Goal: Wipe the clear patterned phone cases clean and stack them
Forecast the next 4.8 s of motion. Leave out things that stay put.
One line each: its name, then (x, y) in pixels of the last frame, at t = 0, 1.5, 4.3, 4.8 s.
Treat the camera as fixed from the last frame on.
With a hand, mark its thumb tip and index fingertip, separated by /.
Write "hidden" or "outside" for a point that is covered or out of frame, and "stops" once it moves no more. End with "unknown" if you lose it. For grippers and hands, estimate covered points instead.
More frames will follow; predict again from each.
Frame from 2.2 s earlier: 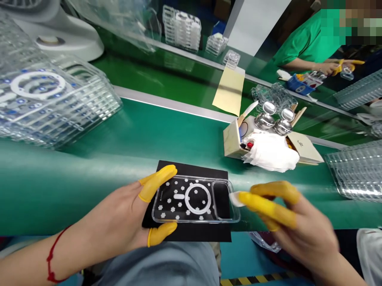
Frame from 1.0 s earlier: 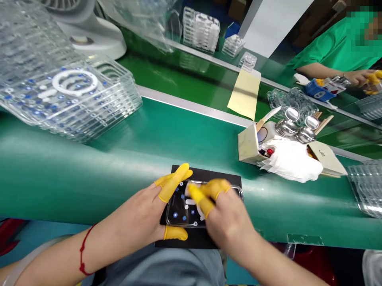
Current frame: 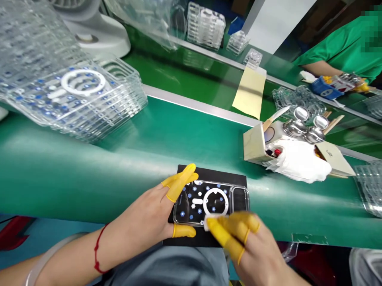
small white wipe: (208, 222) (262, 204) (277, 124) (277, 124)
small stack of clear patterned cases: (298, 102) (298, 102) (295, 91) (298, 85)
right hand: (230, 214)/(213, 205) (280, 222)/(288, 214) (293, 98)/(299, 95) (278, 100)/(283, 96)

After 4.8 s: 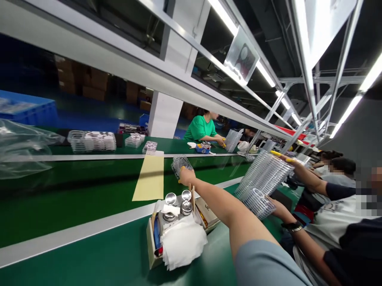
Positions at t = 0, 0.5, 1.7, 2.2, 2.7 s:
small stack of clear patterned cases: (181, 167) (151, 156) outside stops
right hand: (176, 178)/(179, 173) (150, 168)/(155, 162) unknown

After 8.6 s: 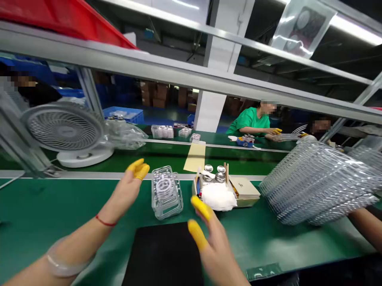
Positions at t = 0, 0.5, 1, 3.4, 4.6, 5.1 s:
small stack of clear patterned cases: (167, 191) (155, 187) (161, 237) (170, 258) hidden hidden
left hand: (154, 169)/(157, 168) (153, 184)/(145, 170) (152, 281)/(160, 205) outside/(148, 232) unknown
right hand: (194, 220)/(197, 204) (156, 197)/(176, 173) (140, 270)/(147, 235) (186, 273)/(196, 223) (215, 198)/(218, 178) (211, 176)/(213, 178)

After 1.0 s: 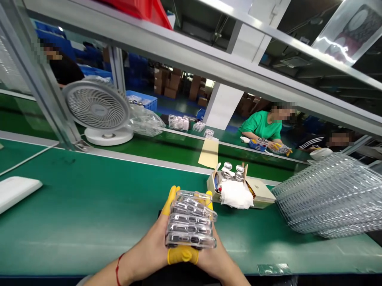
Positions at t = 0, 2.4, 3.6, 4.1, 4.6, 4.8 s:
small white wipe: hidden hidden hidden hidden (164, 206) (181, 213)
small stack of clear patterned cases: (191, 220) (193, 240) hidden hidden (164, 241) (174, 243)
left hand: (193, 256)/(186, 192) (175, 284)/(173, 213) unknown
right hand: (174, 245)/(177, 216) (204, 255)/(217, 213) (238, 193)/(241, 175) (229, 173)/(230, 175) (170, 202)/(169, 207) (193, 219)/(191, 227)

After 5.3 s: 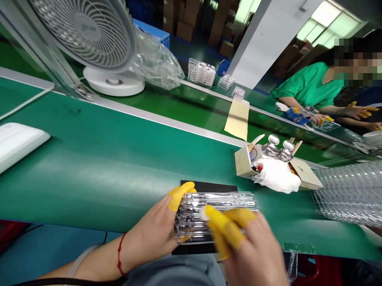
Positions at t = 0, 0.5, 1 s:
small white wipe: (204, 213) (186, 233) (281, 216)
left hand: (188, 224)/(196, 191) (188, 226)/(198, 196) (196, 239)/(190, 178)
right hand: (214, 226)/(205, 215) (196, 246)/(184, 232) (288, 226)/(287, 219)

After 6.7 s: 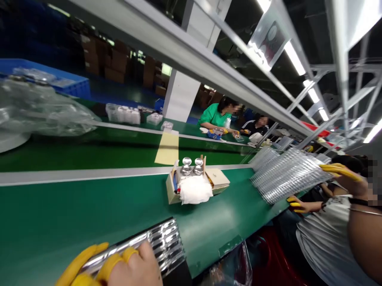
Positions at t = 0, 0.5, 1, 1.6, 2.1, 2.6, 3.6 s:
small white wipe: hidden (154, 242) (179, 242) (84, 273) (186, 250) (199, 225) (154, 265)
small stack of clear patterned cases: hidden (137, 275) (141, 273) (138, 281) hidden hidden (154, 250)
right hand: (99, 263)/(107, 272) (152, 263)/(148, 251) (182, 253)/(182, 242) (123, 260)/(113, 265) (197, 251)/(191, 239) (202, 237)/(198, 230) (183, 251)/(175, 241)

